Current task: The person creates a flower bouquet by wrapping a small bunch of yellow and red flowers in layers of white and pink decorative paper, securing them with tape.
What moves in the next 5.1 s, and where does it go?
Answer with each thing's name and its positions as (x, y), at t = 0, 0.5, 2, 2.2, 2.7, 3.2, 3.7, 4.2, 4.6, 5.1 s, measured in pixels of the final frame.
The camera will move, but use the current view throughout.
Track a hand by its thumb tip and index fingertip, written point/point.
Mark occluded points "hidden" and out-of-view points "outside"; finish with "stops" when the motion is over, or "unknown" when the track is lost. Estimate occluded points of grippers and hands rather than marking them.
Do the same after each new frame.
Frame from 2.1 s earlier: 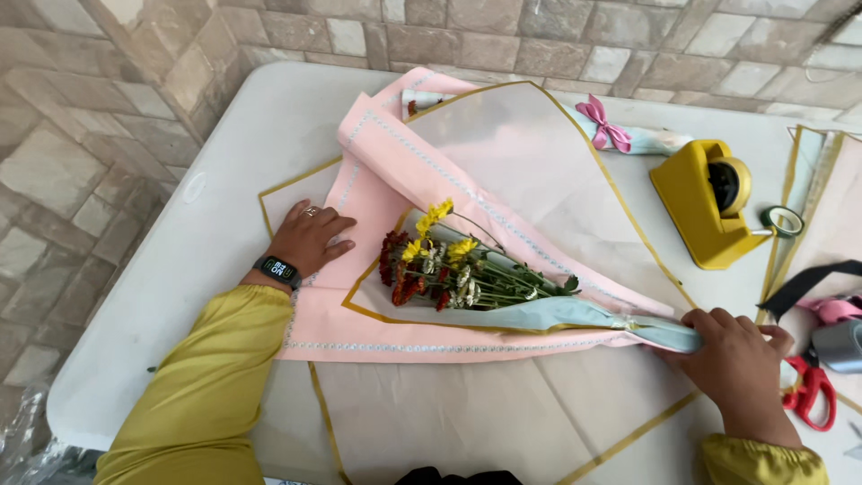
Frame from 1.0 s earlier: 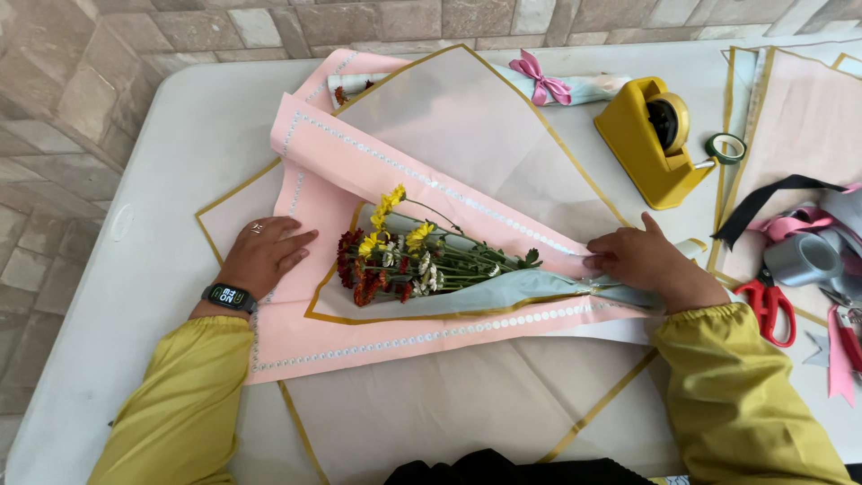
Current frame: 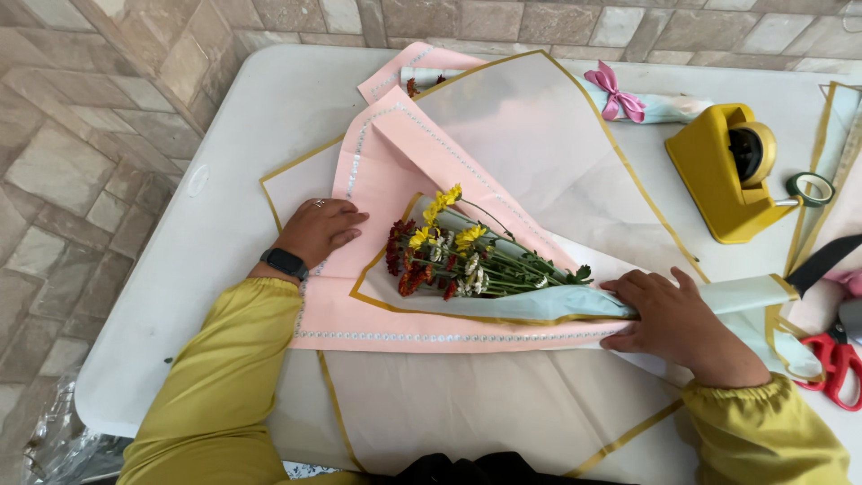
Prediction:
flower bouquet in pink and blue paper: (478, 267) (490, 267) (468, 253) (466, 252) (463, 249) (460, 234) (458, 240) (452, 238) (468, 262) (473, 267)
translucent white gold-edged wrapping sheet: (519, 222) (519, 222) (520, 227) (524, 231) (523, 229) (502, 265) (502, 265) (440, 327) (446, 337) (416, 339)
left hand: (356, 231)/(366, 219) (452, 306)/(464, 258) (592, 307)/(591, 298) (589, 304)/(590, 300) (589, 314)/(586, 302) (563, 331)/(566, 315) (575, 388)/(605, 343) (535, 469)/(556, 418) (490, 449)/(491, 387) (528, 412)/(547, 363)
right hand: (608, 346)/(602, 287) (605, 328)/(604, 286) (661, 239)/(680, 247) (675, 244)/(676, 252) (691, 271)/(700, 284) (625, 332)/(668, 275) (576, 344)/(578, 324) (559, 331)/(563, 297) (579, 366)/(587, 317) (546, 393)/(563, 332)

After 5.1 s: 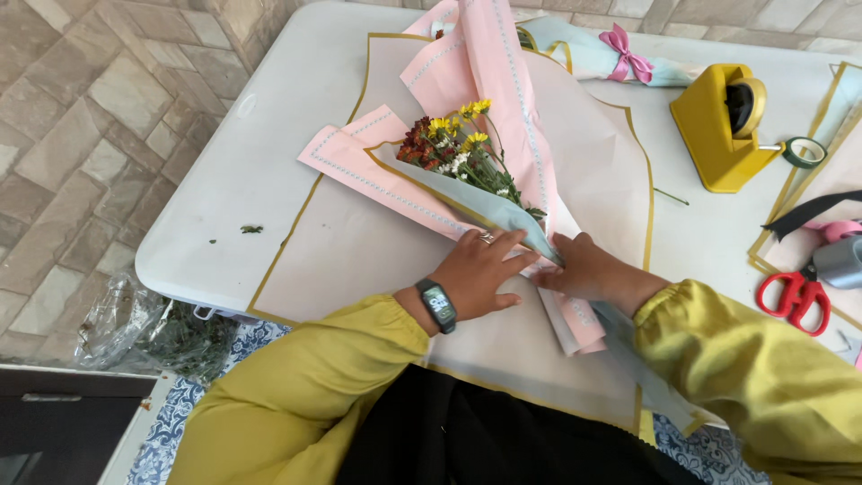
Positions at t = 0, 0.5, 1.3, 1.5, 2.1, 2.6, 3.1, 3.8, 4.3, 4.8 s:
flower bouquet in pink and blue paper: (478, 172) (471, 179) (470, 178) (472, 177) (472, 172) (470, 173) (458, 181) (464, 185) (464, 180) (460, 176)
left hand: (515, 300)/(534, 255) (540, 305)/(555, 256) (532, 301)/(553, 255) (532, 299)/(554, 253) (533, 287)/(565, 242) (537, 277)/(559, 257) (537, 293)/(558, 265) (535, 295)/(555, 265) (538, 298)/(556, 267) (535, 292)/(551, 261)
right hand: (531, 285)/(554, 243) (552, 249)/(562, 226) (561, 241)/(579, 230) (559, 240)/(574, 225) (557, 239)/(541, 234) (531, 139)/(512, 163) (502, 130)/(480, 158) (506, 163)/(522, 146) (515, 199)/(508, 178) (609, 196)/(653, 164)

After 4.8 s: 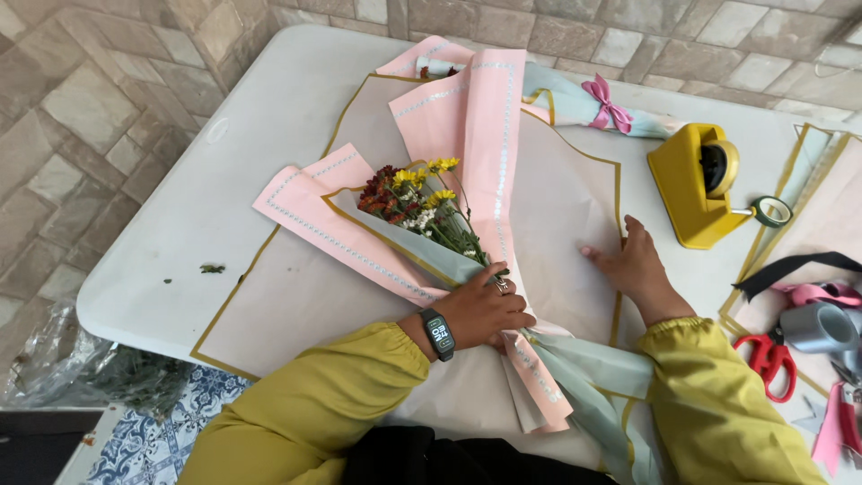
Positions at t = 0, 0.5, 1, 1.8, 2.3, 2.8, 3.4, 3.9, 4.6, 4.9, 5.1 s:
translucent white gold-edged wrapping sheet: (418, 290) (433, 285) (435, 286) (428, 282) (420, 284) (419, 284) (416, 280) (407, 283) (398, 280) (386, 280) (380, 282)
left hand: (511, 348)/(528, 318) (507, 344)/(531, 316) (502, 339)/(530, 320) (498, 335)/(532, 317) (497, 332)/(523, 308) (504, 333)/(537, 287) (498, 333)/(533, 292) (494, 332)/(521, 302) (495, 333)/(515, 299) stops
right hand: (588, 251)/(631, 221) (597, 252)/(610, 232) (596, 295)/(574, 287) (580, 301)/(559, 316) (559, 370)/(547, 358) (551, 370)/(529, 344) (541, 362)/(538, 336) (555, 380)/(550, 345) (512, 392)/(540, 332) (509, 393)/(551, 329) (477, 377)/(534, 297)

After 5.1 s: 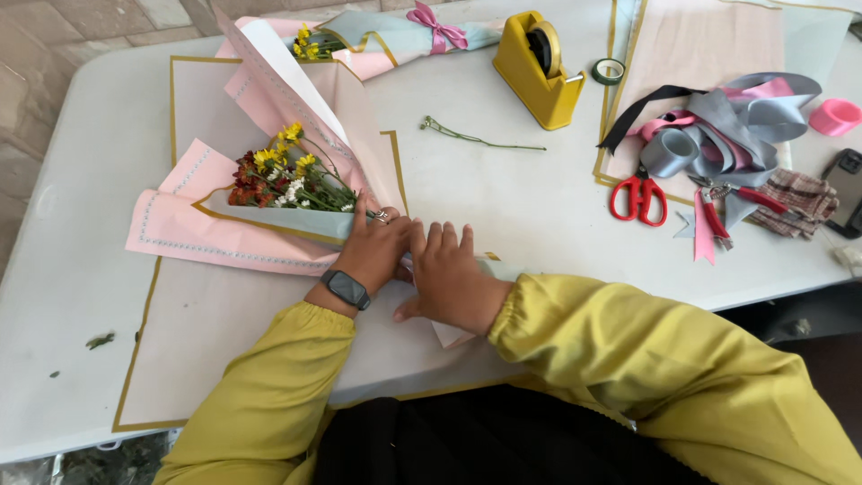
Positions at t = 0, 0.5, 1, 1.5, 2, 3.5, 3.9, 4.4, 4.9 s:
flower bouquet in pink and blue paper: (312, 189) (311, 192) (309, 190) (314, 188) (316, 195) (314, 200) (295, 200) stops
translucent white gold-edged wrapping sheet: (276, 276) (284, 274) (292, 275) (295, 270) (299, 299) (308, 308) (308, 302) (305, 287) (309, 289)
left hand: (414, 277)/(411, 241) (410, 273)/(412, 232) (418, 237)/(411, 233) (412, 264)/(407, 234) (258, 329)/(214, 294) (248, 339)/(256, 321) (360, 383)/(351, 339) (381, 302)/(384, 265) (383, 263)/(377, 260)
right hand: (399, 319)/(420, 227) (438, 297)/(450, 264) (403, 303)/(434, 245) (417, 284)/(435, 249) (423, 276)/(435, 252) (419, 277)/(432, 252) (416, 254)/(425, 231) (429, 216)/(426, 196) (434, 216)/(421, 192)

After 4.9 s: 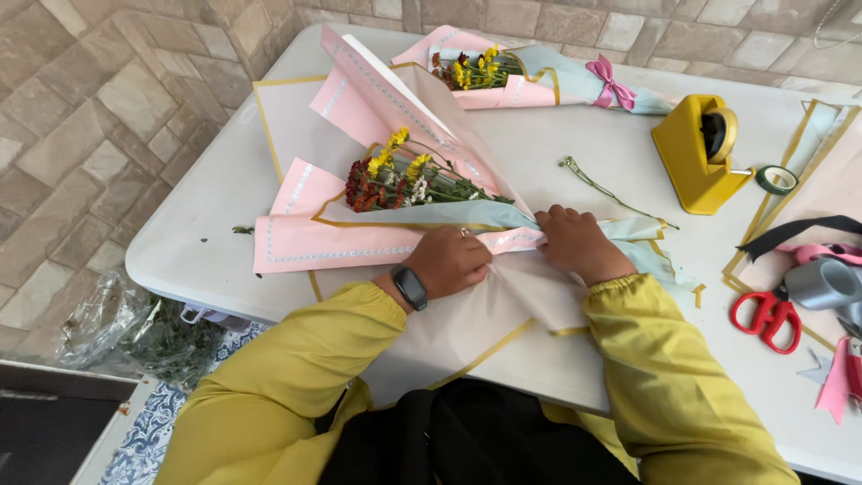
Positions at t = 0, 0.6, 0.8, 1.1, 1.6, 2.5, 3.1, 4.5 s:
translucent white gold-edged wrapping sheet: (411, 263) (404, 248) (401, 249) (406, 248) (406, 239) (399, 241) (419, 260) (434, 266)
left hand: (487, 267)/(483, 262) (526, 236)/(538, 229) (520, 234)/(541, 214) (521, 234)/(539, 220) (507, 278)/(537, 224) (511, 271)/(541, 216) (461, 355)/(472, 304) (432, 271)/(441, 268)
right hand: (545, 247)/(541, 221) (543, 243)/(542, 227) (541, 244)/(539, 226) (533, 260)/(539, 229) (571, 268)/(541, 233) (524, 273)/(528, 232) (530, 264)/(525, 234) (535, 272)/(531, 240)

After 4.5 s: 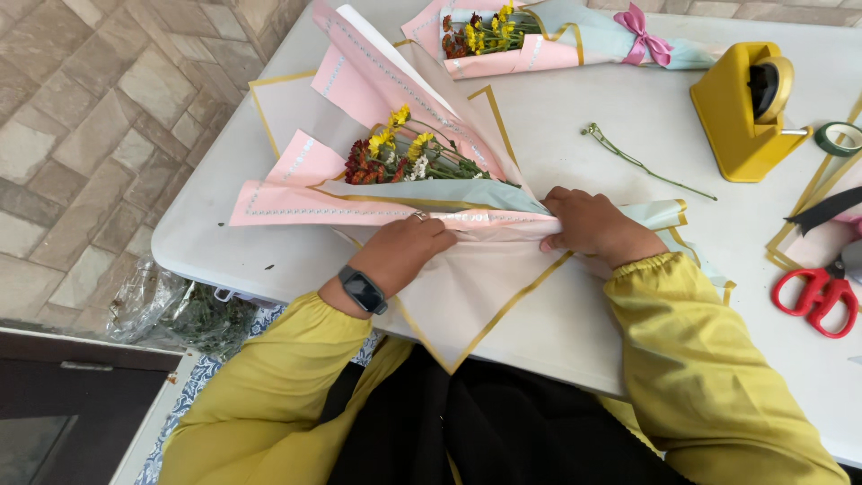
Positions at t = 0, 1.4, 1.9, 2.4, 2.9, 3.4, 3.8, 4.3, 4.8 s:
flower bouquet in pink and blue paper: (434, 167) (433, 169) (425, 168) (427, 161) (444, 152) (449, 155) (458, 165) (442, 191) (446, 190)
translucent white gold-edged wrapping sheet: (438, 242) (407, 240) (420, 198) (415, 189) (433, 218) (436, 226) (445, 239) (435, 261) (434, 259)
left hand: (434, 247)/(443, 245) (519, 261)/(512, 252) (511, 235)/(549, 194) (502, 236)/(547, 193) (380, 255)/(328, 240) (377, 213)/(369, 209) (392, 260)/(354, 244) (363, 233)/(331, 227) (387, 291)/(334, 237)
right hand: (545, 246)/(543, 213) (547, 247)/(545, 213) (555, 240)/(541, 209) (530, 257)/(538, 214) (545, 240)/(547, 214) (553, 263)/(551, 225) (573, 271)/(564, 230) (559, 288)/(547, 248) (566, 285)/(555, 245)

